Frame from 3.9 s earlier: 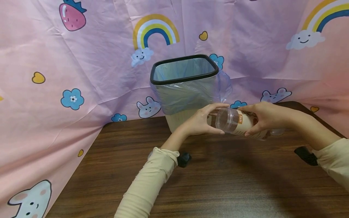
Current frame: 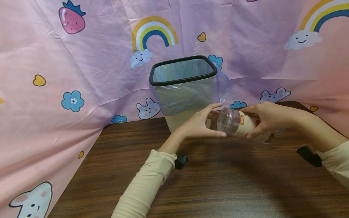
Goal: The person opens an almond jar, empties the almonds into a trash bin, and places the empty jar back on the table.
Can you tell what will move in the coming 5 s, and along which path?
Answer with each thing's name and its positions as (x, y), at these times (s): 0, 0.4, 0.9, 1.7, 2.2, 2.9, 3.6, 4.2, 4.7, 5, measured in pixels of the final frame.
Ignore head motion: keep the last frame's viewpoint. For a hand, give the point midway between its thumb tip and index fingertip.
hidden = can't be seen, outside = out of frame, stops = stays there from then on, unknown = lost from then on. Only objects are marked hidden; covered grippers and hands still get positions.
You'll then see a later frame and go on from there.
clear plastic jar lid: (224, 121) (223, 121) (223, 121) (222, 122) (222, 122) (223, 123) (220, 123) (211, 135) (209, 145) (205, 148)
left hand: (218, 119) (220, 121) (219, 120) (220, 120) (220, 121) (223, 127) (220, 123) (210, 136) (206, 144) (201, 145)

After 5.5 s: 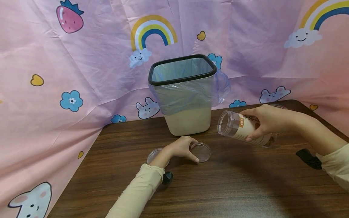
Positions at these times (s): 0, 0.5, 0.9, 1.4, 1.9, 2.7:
clear plastic almond jar with beige label: (248, 129) (247, 129) (248, 126) (251, 104) (250, 71) (240, 51)
almonds: (265, 139) (265, 139) (265, 135) (270, 114) (268, 81) (256, 60)
left hand: (193, 151) (192, 154) (191, 149) (185, 132) (176, 106) (154, 82)
right hand: (236, 128) (235, 128) (236, 125) (239, 103) (239, 68) (228, 51)

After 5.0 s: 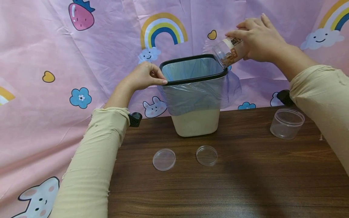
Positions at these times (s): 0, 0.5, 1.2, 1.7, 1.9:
almonds: (230, 59) (229, 59) (223, 65) hidden hidden

